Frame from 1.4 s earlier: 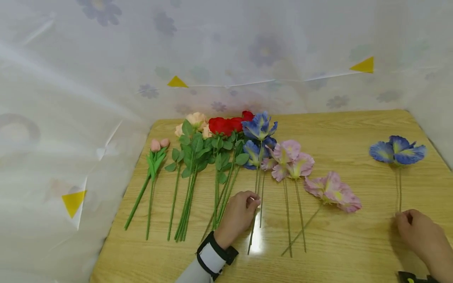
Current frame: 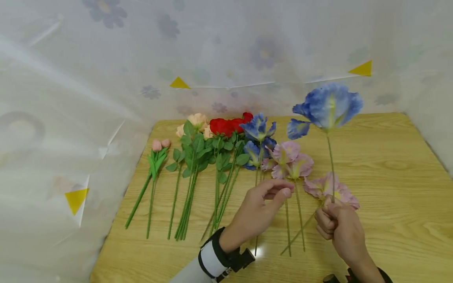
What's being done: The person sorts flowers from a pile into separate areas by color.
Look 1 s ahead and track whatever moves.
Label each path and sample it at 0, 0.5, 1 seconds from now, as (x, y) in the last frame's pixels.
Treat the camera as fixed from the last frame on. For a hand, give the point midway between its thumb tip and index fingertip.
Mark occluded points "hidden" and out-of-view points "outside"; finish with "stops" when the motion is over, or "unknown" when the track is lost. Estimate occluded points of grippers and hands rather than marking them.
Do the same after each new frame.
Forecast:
blue artificial flower: (328, 122) (275, 132) (264, 135)
left hand: (295, 188) (296, 182) (283, 180)
right hand: (336, 211) (296, 219) (283, 218)

